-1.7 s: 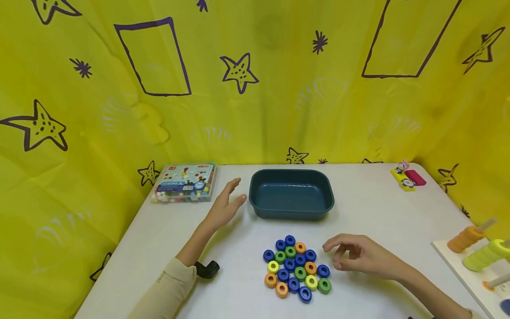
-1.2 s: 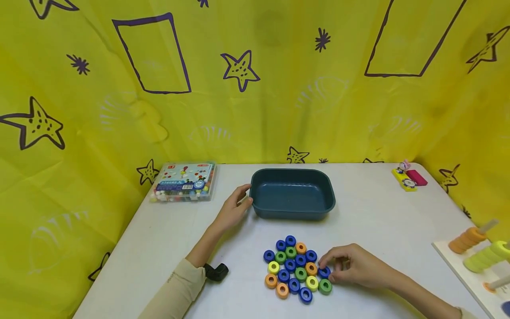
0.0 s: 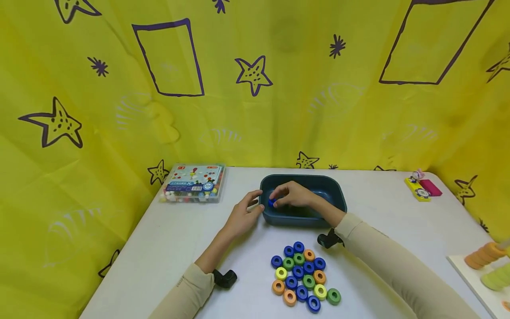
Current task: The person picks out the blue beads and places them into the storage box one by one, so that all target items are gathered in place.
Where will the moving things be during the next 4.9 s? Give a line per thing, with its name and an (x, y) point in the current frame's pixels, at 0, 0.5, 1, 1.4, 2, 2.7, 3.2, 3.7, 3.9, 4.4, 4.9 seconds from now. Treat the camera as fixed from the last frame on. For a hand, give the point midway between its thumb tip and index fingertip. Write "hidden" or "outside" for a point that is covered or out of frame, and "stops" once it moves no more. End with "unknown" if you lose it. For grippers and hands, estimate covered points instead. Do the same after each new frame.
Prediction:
blue ring bead: (320, 263) (320, 263) (320, 263) (320, 263) (322, 261) (288, 203) (282, 207) stops
right hand: (276, 203) (279, 201) (320, 235) (327, 265) (326, 262) (293, 203) (287, 207) (294, 206) (304, 233) (319, 302) (315, 310)

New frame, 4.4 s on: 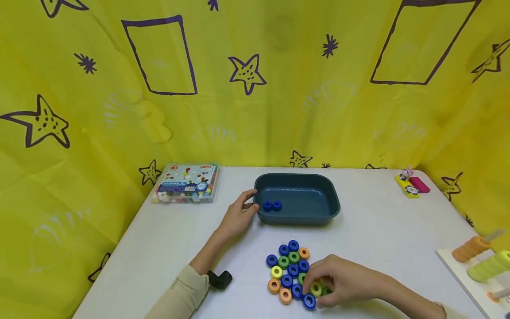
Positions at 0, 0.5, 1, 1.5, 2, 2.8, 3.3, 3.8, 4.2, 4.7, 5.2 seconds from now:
blue ring bead: (309, 301) (310, 304) (305, 261) (287, 199) (285, 204) stops
blue ring bead: (297, 292) (297, 292) (297, 292) (297, 292) (297, 292) (297, 292) (297, 292) (296, 292) (296, 295) (300, 254) (296, 202)
right hand: (314, 299) (311, 307) (310, 259) (290, 199) (289, 203) (288, 211) (295, 281) (298, 294) (298, 299) (304, 256) (301, 203)

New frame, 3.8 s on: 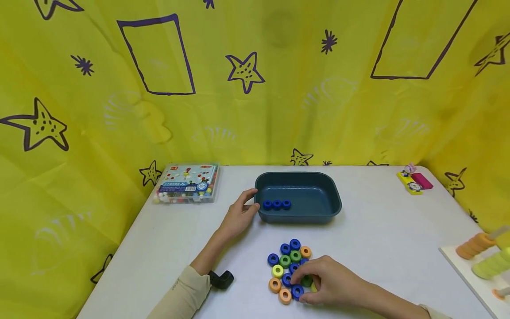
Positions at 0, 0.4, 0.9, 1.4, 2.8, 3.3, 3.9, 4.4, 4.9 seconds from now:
blue ring bead: (297, 292) (298, 294) (300, 254) (297, 200) (296, 206) stops
blue ring bead: (287, 279) (287, 279) (287, 279) (287, 279) (287, 279) (287, 281) (284, 234) (269, 192) (267, 197)
right hand: (299, 294) (300, 299) (305, 256) (302, 202) (293, 269) (291, 285) (288, 236) (273, 192) (271, 196)

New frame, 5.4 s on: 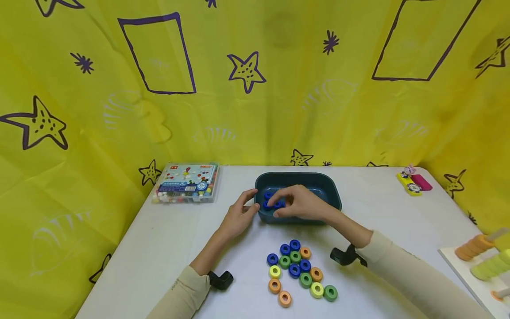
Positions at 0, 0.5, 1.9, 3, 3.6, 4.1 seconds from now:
blue ring bead: (273, 260) (273, 260) (278, 190) hidden (278, 196) (278, 196)
right hand: (275, 212) (276, 257) (282, 191) (284, 207) (300, 268) (298, 273)

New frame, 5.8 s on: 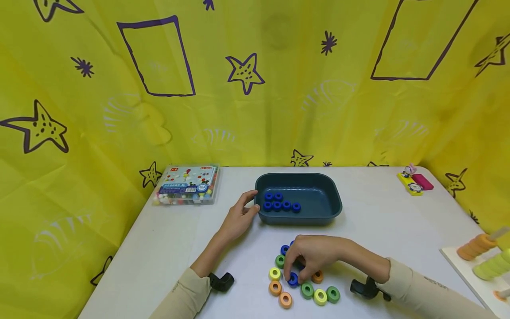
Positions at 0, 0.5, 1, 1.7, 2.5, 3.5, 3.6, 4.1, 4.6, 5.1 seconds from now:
blue ring bead: (293, 279) (289, 215) (290, 193) stops
blue ring bead: (305, 267) (305, 267) (305, 267) (305, 267) (305, 267) (307, 255) (309, 240) (300, 190) (298, 196) (297, 197)
right hand: (296, 282) (294, 218) (293, 194) (295, 197) (310, 263) (311, 257) (311, 243) (303, 191) stops

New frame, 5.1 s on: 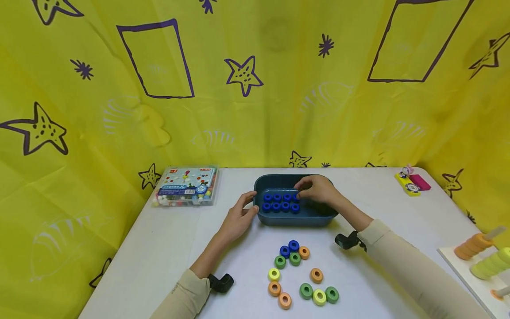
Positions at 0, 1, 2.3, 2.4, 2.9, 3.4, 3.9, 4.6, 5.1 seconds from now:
blue ring bead: (293, 245) (293, 245) (276, 204) (272, 208) (271, 212) stops
right hand: (300, 194) (297, 245) (282, 204) (278, 208) (274, 215) (273, 216) (286, 219) (289, 250) (286, 254)

